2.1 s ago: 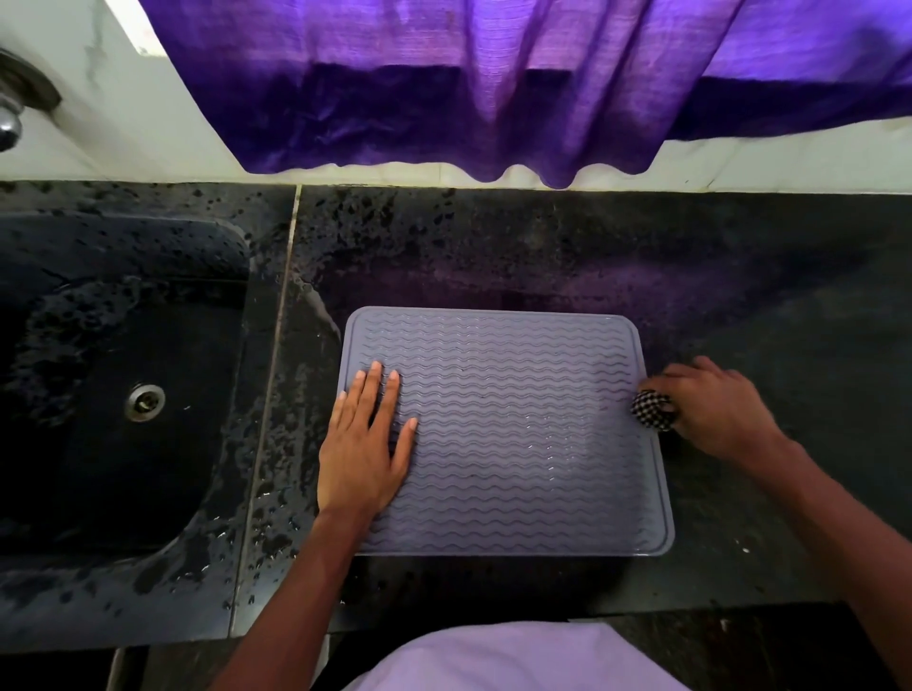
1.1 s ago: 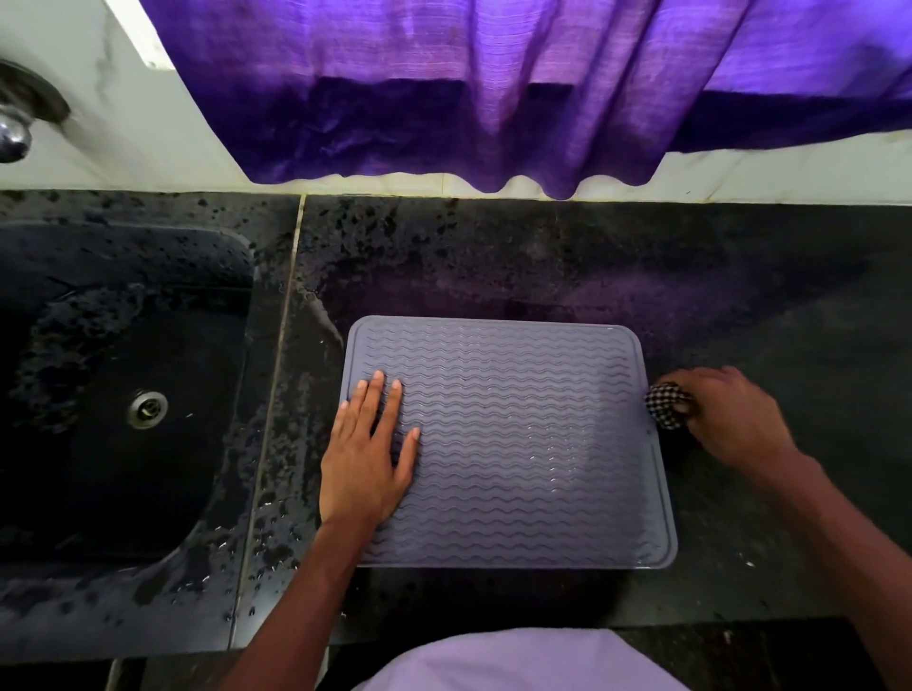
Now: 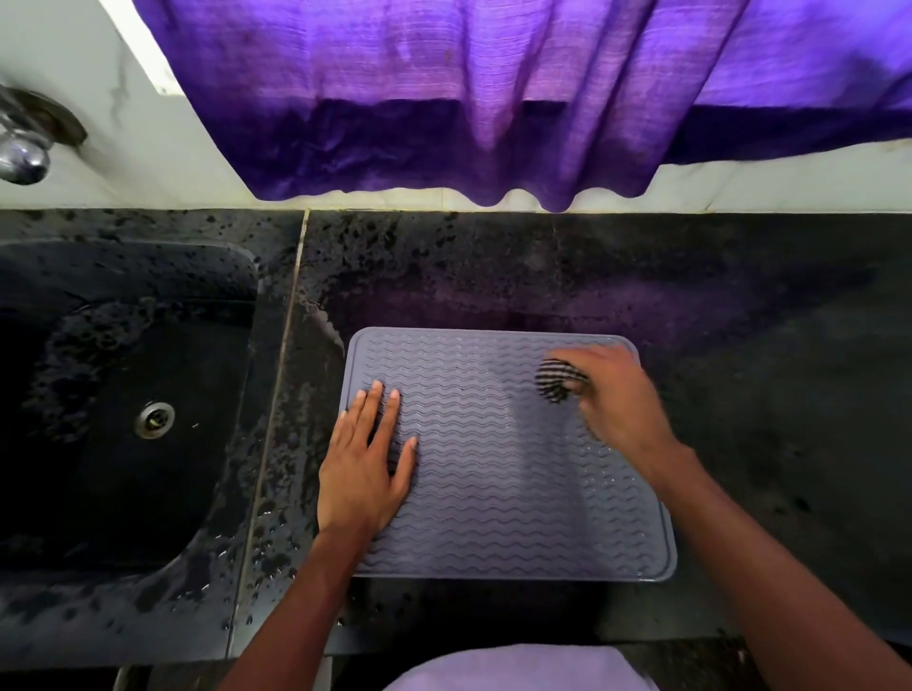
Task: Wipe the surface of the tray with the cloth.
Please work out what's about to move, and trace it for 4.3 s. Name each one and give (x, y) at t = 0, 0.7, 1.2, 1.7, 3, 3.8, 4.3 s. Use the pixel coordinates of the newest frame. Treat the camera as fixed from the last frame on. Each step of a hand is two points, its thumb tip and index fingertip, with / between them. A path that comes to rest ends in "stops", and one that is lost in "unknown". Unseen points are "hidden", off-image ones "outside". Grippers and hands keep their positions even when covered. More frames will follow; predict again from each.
black-and-white checkered cloth: (559, 379) (650, 404) (517, 381) (619, 386) (433, 440) (647, 446) (498, 447)
left hand: (409, 440)/(388, 393) (408, 439)/(388, 394) (408, 440)/(388, 393) (409, 437)/(389, 392) (364, 457)/(374, 407) stops
right hand: (581, 396)/(548, 360) (668, 420)/(639, 383) (517, 391)/(507, 365) (627, 401)/(617, 373) (452, 456)/(427, 417) (657, 445)/(634, 423) (523, 469)/(493, 430)

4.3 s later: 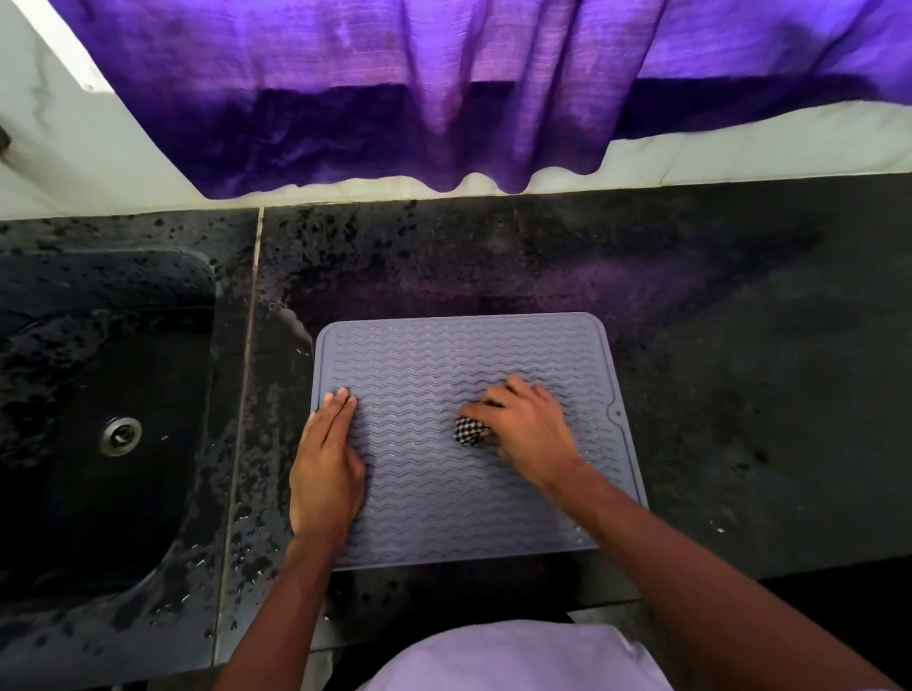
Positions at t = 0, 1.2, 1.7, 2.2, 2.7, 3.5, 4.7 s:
black-and-white checkered cloth: (473, 430) (527, 424) (590, 407) (471, 428) (382, 424) (320, 446) (362, 440)
left hand: (338, 449)/(345, 402) (337, 443)/(347, 401) (345, 451)/(350, 419) (414, 505)/(421, 483) (329, 452)/(338, 438) (384, 369)/(399, 325) (383, 369)/(398, 322)
right hand: (498, 449)/(466, 414) (552, 448)/(518, 410) (596, 420)/(581, 385) (484, 441)/(458, 409) (384, 433)/(366, 401) (333, 449)/(309, 424) (365, 447)/(349, 417)

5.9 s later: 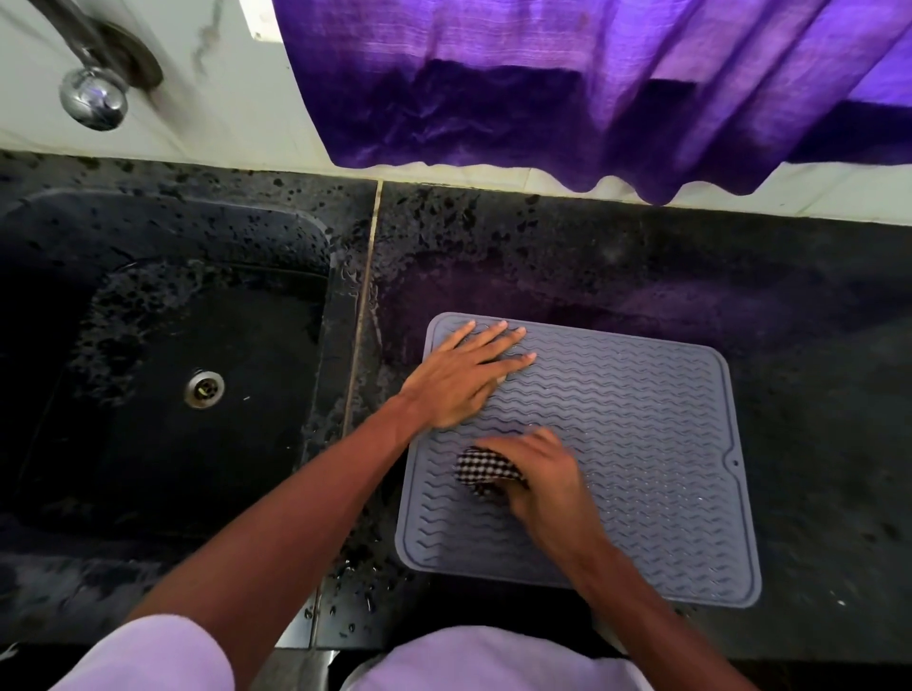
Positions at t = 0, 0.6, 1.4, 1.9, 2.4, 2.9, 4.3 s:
black-and-white checkered cloth: (486, 470) (412, 484) (399, 504) (509, 529) (445, 518) (483, 541) (406, 555)
right hand: (503, 483)/(480, 442) (435, 481)/(407, 457) (420, 483)/(379, 467) (540, 544)/(499, 502) (470, 517)/(442, 491) (517, 558)/(477, 511) (435, 531)/(399, 520)

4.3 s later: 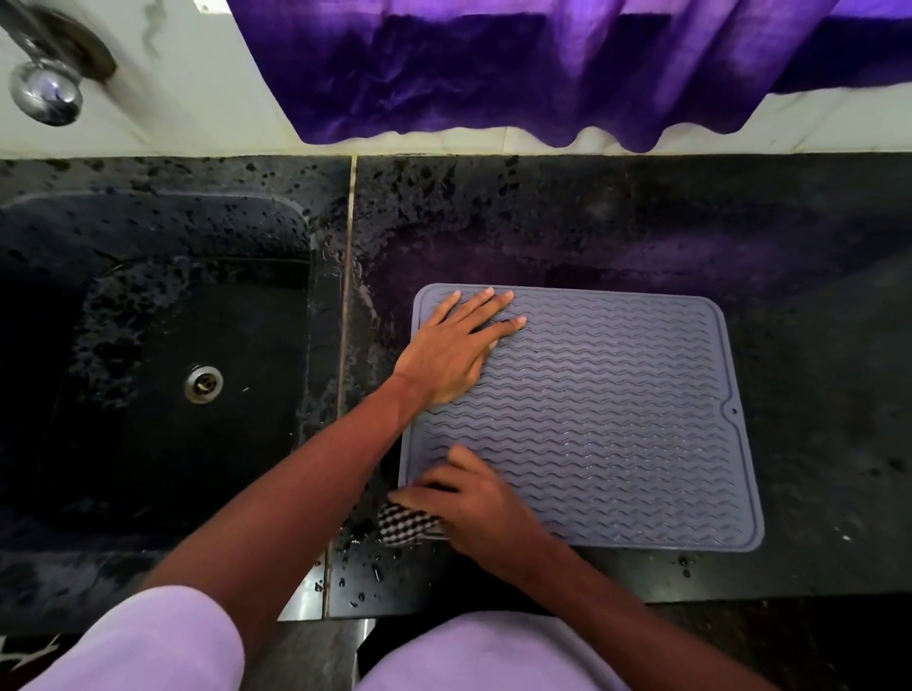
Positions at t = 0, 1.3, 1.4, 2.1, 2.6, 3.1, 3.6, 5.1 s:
black-and-white checkered cloth: (406, 523) (535, 438) (535, 440) (757, 431) (592, 426) (755, 424) (642, 415) (669, 370)
left hand: (488, 342)/(516, 312) (489, 403)/(481, 359) stops
right hand: (434, 499)/(397, 490) (554, 440)/(531, 411) (560, 438)/(529, 416) (794, 449)/(754, 418) (606, 448)/(586, 405) (792, 447)/(764, 406) (653, 423)/(639, 378) (687, 397)/(677, 349)

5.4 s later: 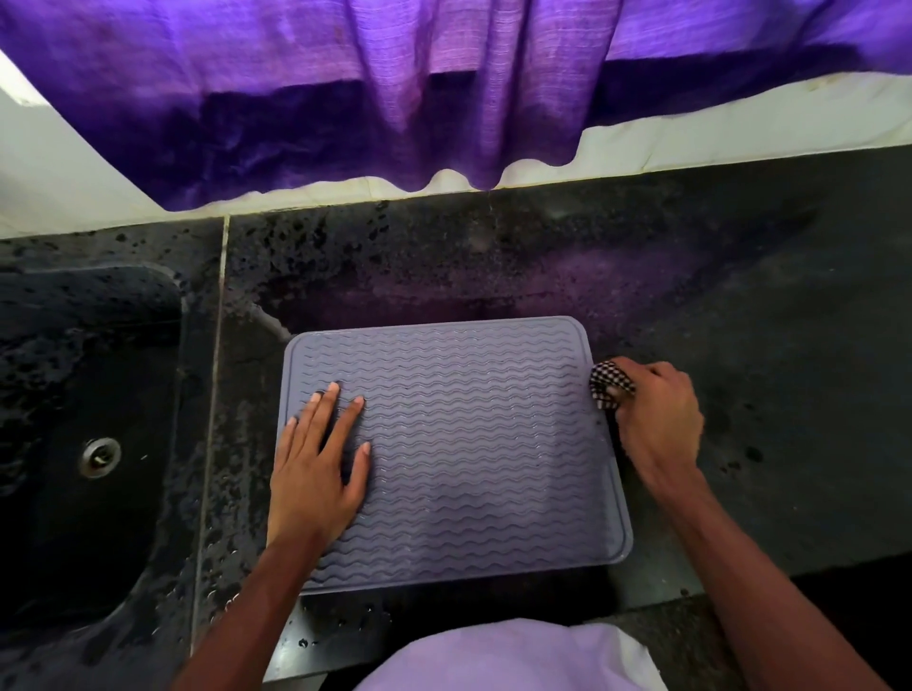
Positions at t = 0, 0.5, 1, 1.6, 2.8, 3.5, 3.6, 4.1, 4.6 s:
black-and-white checkered cloth: (610, 383) (482, 456) (622, 432) (543, 467) (611, 474) (545, 519) (592, 511) (396, 509) (529, 485)
right hand: (632, 402)/(615, 367) (503, 475)/(478, 433) (646, 446)/(622, 407) (576, 487)/(549, 444) (639, 496)/(620, 453) (585, 543)/(547, 494) (630, 541)/(599, 490) (426, 520)/(402, 485) (559, 502)/(537, 463)

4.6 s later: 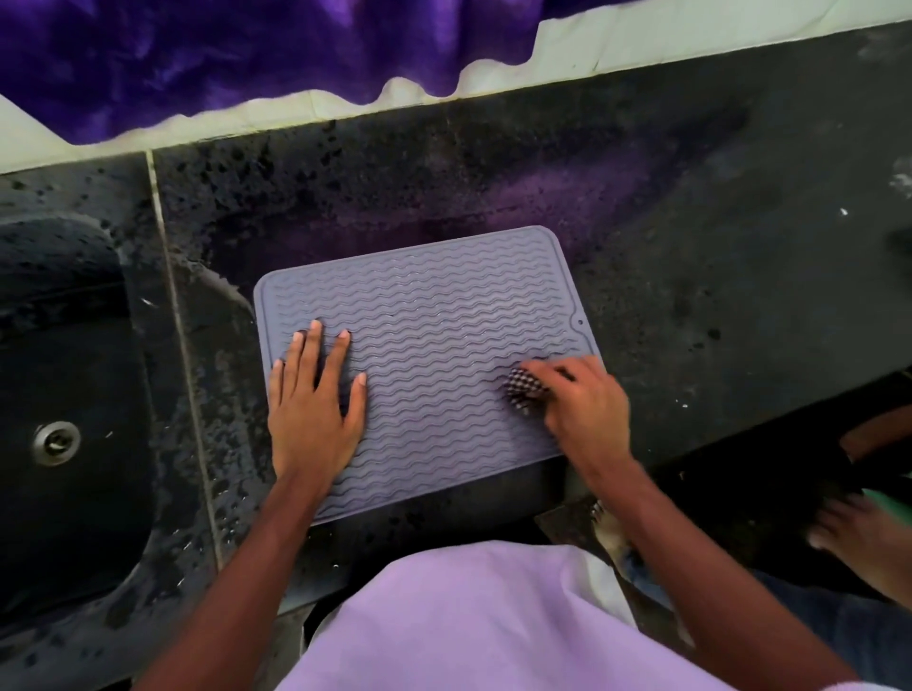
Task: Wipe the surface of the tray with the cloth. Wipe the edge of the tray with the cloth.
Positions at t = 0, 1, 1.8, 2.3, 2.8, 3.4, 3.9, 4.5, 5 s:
black-and-white checkered cloth: (526, 388) (544, 416) (514, 450) (604, 392) (535, 402) (485, 397) (576, 396) (435, 396) (585, 331)
right hand: (556, 397)/(530, 367) (580, 421)/(542, 391) (547, 458)/(507, 428) (628, 410)/(596, 369) (569, 413)/(531, 380) (507, 405)/(475, 372) (608, 410)/(572, 376) (458, 394)/(429, 371) (608, 338)/(578, 314)

